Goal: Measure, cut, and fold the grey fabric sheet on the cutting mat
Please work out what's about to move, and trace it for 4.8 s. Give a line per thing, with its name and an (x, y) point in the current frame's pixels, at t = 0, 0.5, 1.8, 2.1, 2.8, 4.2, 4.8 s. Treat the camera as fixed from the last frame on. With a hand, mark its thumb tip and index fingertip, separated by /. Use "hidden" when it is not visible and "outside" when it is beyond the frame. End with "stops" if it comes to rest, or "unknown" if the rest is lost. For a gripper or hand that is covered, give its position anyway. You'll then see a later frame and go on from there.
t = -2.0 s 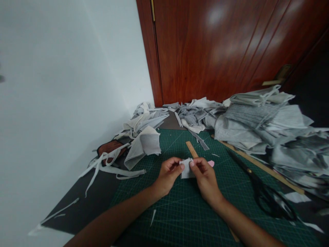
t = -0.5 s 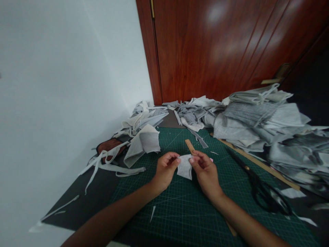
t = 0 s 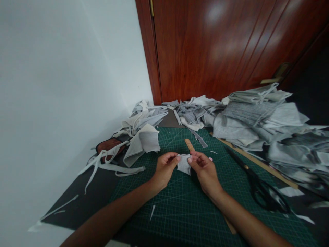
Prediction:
left hand: (182, 157)/(181, 157) (183, 158)/(181, 159) (180, 154)/(178, 156) (185, 160)/(180, 160) (183, 160)/(180, 163) (184, 163)/(180, 160) (181, 160)/(181, 160)
right hand: (188, 158)/(191, 153) (190, 158)/(194, 158) (186, 160)/(185, 164) (192, 155)/(192, 158) (182, 164)/(182, 160) (187, 164)/(186, 166) (185, 164)/(188, 164)

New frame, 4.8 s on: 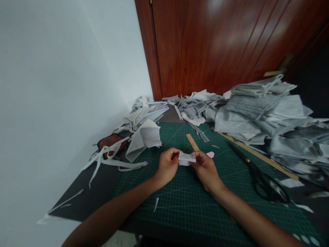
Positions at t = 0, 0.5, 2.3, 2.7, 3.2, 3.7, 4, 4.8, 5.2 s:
large grey fabric sheet: (143, 140) (143, 140) (145, 139) (155, 141) (166, 164) (165, 162) (166, 163) (173, 168) (184, 166)
wooden ruler: (208, 171) (208, 171) (208, 171) (208, 171) (208, 171) (208, 171) (208, 171) (208, 171) (221, 172)
left hand: (183, 155)/(183, 155) (183, 150)/(180, 154) (145, 136)/(141, 129) (148, 129)/(150, 132) (160, 141)/(159, 137) (189, 169)/(180, 160) (186, 165)/(182, 165) (150, 128)/(147, 129) (179, 172)/(178, 154)

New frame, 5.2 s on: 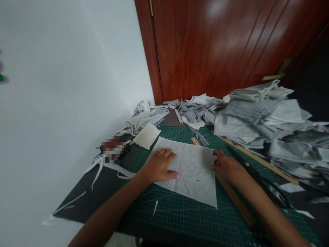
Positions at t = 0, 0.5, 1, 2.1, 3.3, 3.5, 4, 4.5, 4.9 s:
wooden ruler: (219, 176) (220, 177) (217, 179) (222, 165) (198, 160) (191, 169) (188, 175) (182, 186) (188, 188)
right hand: (212, 167)/(210, 157) (217, 176)/(212, 169) (215, 181)/(219, 178) (217, 164)/(222, 166) (207, 162)/(200, 157) (197, 168)/(194, 165) (199, 174)/(199, 174) (196, 188)/(188, 187) (199, 186)/(192, 184)

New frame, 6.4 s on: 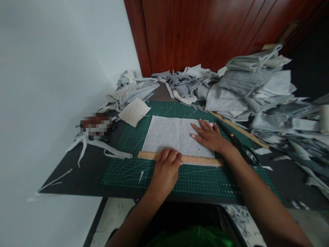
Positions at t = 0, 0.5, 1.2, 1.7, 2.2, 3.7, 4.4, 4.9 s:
left hand: (180, 162)/(184, 158) (181, 164)/(185, 158) (180, 167)/(185, 160) (181, 169)/(188, 158) (177, 167)/(185, 155) (175, 161)/(184, 156) (176, 163)/(184, 156) (172, 160)/(183, 159)

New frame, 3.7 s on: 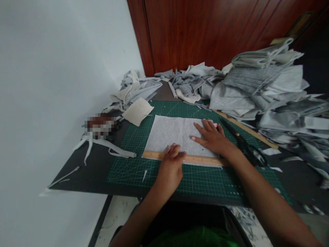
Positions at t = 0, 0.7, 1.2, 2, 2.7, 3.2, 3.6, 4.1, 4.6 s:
left hand: (178, 160)/(188, 155) (179, 162)/(187, 156) (176, 159)/(186, 158) (176, 165)/(186, 165) (178, 165)/(187, 163) (174, 164)/(185, 153) (175, 164)/(187, 162) (162, 155)/(170, 153) (163, 156)/(168, 157)

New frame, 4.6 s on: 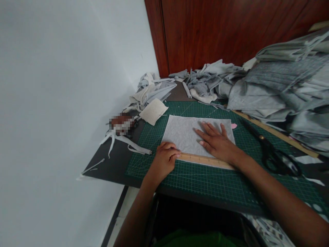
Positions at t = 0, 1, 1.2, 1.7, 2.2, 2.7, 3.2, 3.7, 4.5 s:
left hand: (177, 154)/(182, 155) (178, 152)/(181, 155) (177, 152)/(181, 155) (195, 163)/(194, 159) (195, 164)/(193, 159) (191, 163)/(193, 160) stops
right hand: (201, 141)/(195, 131) (211, 162)/(208, 159) (211, 163)/(208, 160) (211, 164)/(209, 163) (211, 166)/(209, 162) (211, 166)/(209, 161) (211, 166)/(210, 162) (212, 164)/(211, 162) (213, 164)/(212, 161)

